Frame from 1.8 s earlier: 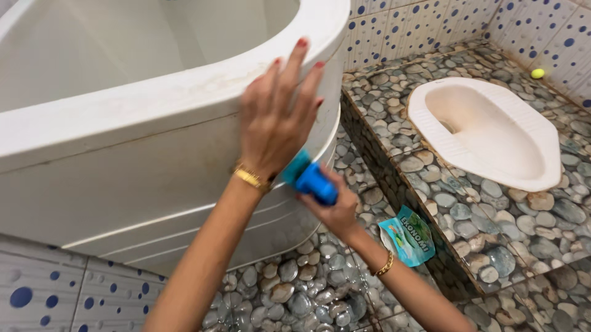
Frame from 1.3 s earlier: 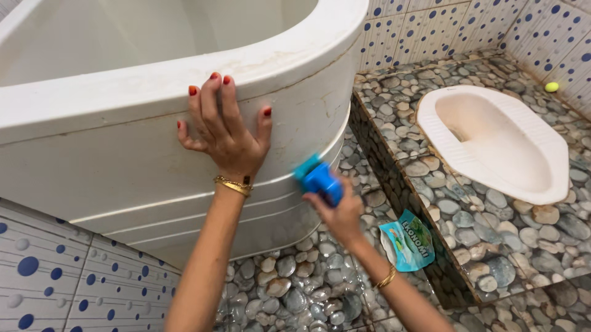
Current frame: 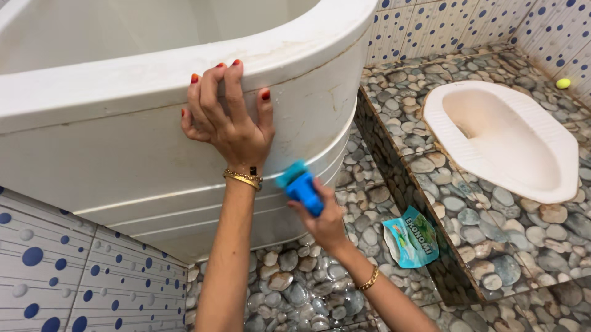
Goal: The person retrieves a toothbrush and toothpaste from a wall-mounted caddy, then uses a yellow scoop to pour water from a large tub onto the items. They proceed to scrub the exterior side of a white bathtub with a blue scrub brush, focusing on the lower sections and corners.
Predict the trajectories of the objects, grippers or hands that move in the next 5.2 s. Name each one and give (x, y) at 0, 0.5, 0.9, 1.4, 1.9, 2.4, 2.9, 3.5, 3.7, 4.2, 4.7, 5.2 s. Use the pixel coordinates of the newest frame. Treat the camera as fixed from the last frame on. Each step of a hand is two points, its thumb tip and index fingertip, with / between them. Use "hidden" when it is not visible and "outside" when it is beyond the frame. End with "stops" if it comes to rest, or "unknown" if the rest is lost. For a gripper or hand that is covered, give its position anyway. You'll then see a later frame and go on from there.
blue scrub brush: (300, 187) (297, 192) (353, 161) (337, 163) (293, 193) (331, 174) (358, 165) (318, 179) (348, 168) (331, 191) (357, 165) (341, 195)
left hand: (265, 89)/(236, 66) (265, 93)/(238, 70) (265, 92)/(238, 70) (265, 92)/(235, 69) (267, 95)/(238, 71) (267, 93)/(241, 72) (269, 91)/(242, 68) (262, 92)/(235, 70) (262, 93)/(233, 71) (257, 94)/(229, 73) stops
right hand: (294, 201)/(318, 179) (288, 211)/(312, 183) (344, 156)/(365, 151) (323, 167)/(347, 157) (284, 208)/(298, 182) (319, 180)/(346, 165) (345, 164)/(367, 161) (308, 194)/(334, 174) (340, 166)/(359, 158) (324, 203)/(345, 184) (348, 168)/(366, 161) (332, 203)/(347, 192)

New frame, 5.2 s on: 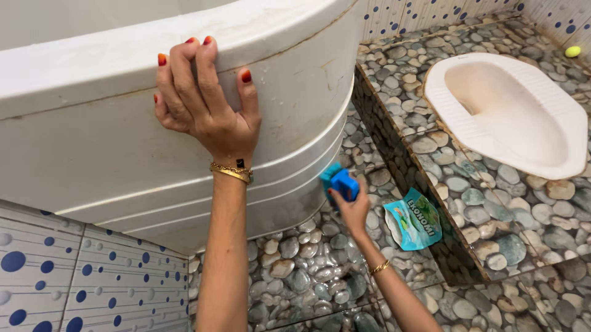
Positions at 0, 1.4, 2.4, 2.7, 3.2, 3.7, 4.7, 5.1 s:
blue scrub brush: (340, 183) (299, 216) (306, 218) (304, 220) (306, 215) (307, 215) (313, 221) (319, 210)
left hand: (242, 72)/(208, 47) (242, 75)/(204, 48) (238, 73)/(200, 49) (239, 75)/(201, 50) (239, 74)/(198, 50) (237, 74)/(195, 51) (235, 74)/(194, 52) (230, 77)/(190, 53)
right hand: (330, 192)/(345, 180) (295, 225)/(312, 211) (301, 226)/(316, 212) (298, 226)/(312, 214) (300, 221)/(311, 222) (302, 223)/(308, 224) (309, 215)/(322, 211) (328, 197)/(335, 197)

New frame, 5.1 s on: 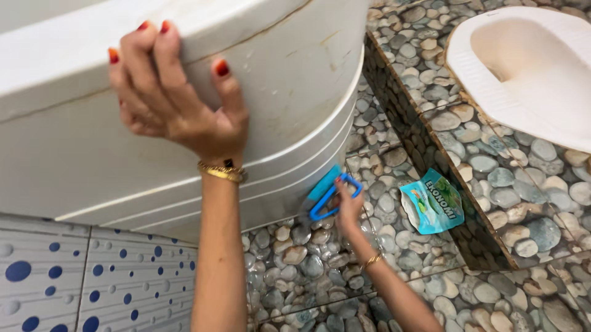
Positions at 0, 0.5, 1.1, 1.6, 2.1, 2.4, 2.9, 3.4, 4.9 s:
blue scrub brush: (329, 194) (321, 197) (341, 175) (349, 162) (335, 183) (339, 176) (342, 169) (345, 162) (357, 133)
left hand: (215, 60)/(166, 35) (207, 64)/(149, 37) (202, 67)/(141, 41) (203, 67)/(145, 41) (209, 67)/(148, 36) (201, 66)/(144, 38) (202, 68)/(146, 40) (196, 68)/(138, 40) (193, 73)/(136, 47)
right hand: (338, 180)/(346, 179) (332, 181)/(339, 182) (350, 160)/(352, 162) (357, 146)/(361, 149) (343, 168)/(350, 168) (346, 160)/(355, 160) (352, 155)/(358, 154) (351, 146)/(360, 147) (358, 127)/(376, 123)

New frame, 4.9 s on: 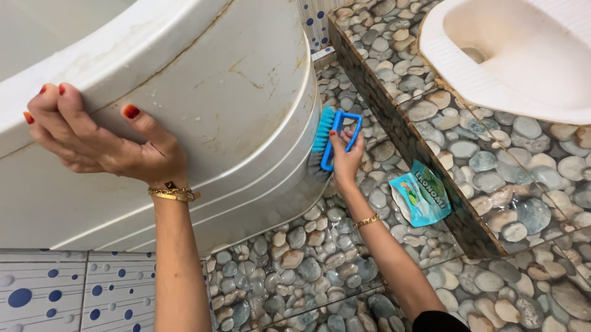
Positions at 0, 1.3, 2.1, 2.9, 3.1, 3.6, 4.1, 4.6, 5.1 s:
blue scrub brush: (332, 140) (340, 136) (325, 136) (319, 70) (292, 112) (328, 103) (328, 89) (323, 175) (321, 136)
left hand: (131, 111)/(70, 96) (127, 114)/(66, 100) (125, 111)/(77, 94) (132, 108)/(86, 90) (129, 109)/(85, 89) (130, 107)/(84, 88) (134, 106)/(92, 87) (133, 106)/(89, 89) (129, 108)/(87, 90)
right hand: (332, 135)/(351, 128) (341, 151)/(360, 118) (321, 146)/(349, 114) (316, 83)/(347, 62) (281, 131)/(326, 106) (325, 111)/(348, 97) (326, 96)/(348, 82) (319, 179)/(341, 176) (315, 150)/(345, 129)

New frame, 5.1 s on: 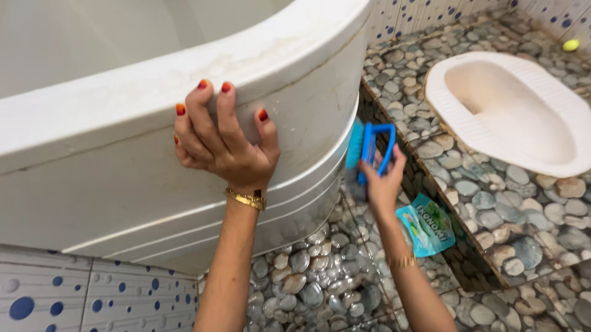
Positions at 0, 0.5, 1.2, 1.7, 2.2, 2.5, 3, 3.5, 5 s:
blue scrub brush: (368, 153) (358, 173) (370, 147) (356, 168) (348, 171) (359, 167) (359, 172) (340, 168) (283, 209)
left hand: (257, 107)/(228, 86) (254, 106)/(222, 84) (257, 110)/(225, 88) (252, 109)/(223, 86) (209, 102)/(178, 74) (201, 102)/(179, 80) (199, 107)/(175, 82) (197, 109)/(174, 83) (54, 148)/(36, 117)
right hand: (362, 166)/(392, 149) (345, 187)/(383, 165) (361, 157)/(390, 142) (351, 176)/(381, 168) (346, 188)/(380, 181) (347, 188)/(388, 169) (347, 190)/(389, 171) (325, 188)/(373, 178) (285, 224)/(285, 237)

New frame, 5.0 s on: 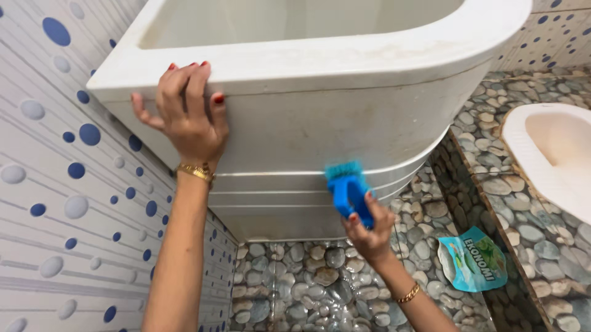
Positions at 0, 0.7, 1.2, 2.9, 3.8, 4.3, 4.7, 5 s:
blue scrub brush: (349, 192) (293, 186) (305, 182) (278, 231) (257, 229) (256, 235) (259, 235) (288, 232)
left hand: (216, 90)/(207, 66) (206, 90)/(206, 72) (202, 90)/(197, 68) (185, 96)/(172, 78) (237, 232)/(243, 232) (240, 236)/(242, 238) (246, 236)/(247, 239) (271, 235)/(272, 237)
right hand: (343, 209)/(352, 212) (296, 205)/(293, 202) (311, 200)/(308, 201) (294, 241)/(274, 235) (270, 228)/(266, 230) (268, 232)/(266, 239) (274, 232)/(273, 237) (299, 230)/(296, 238)

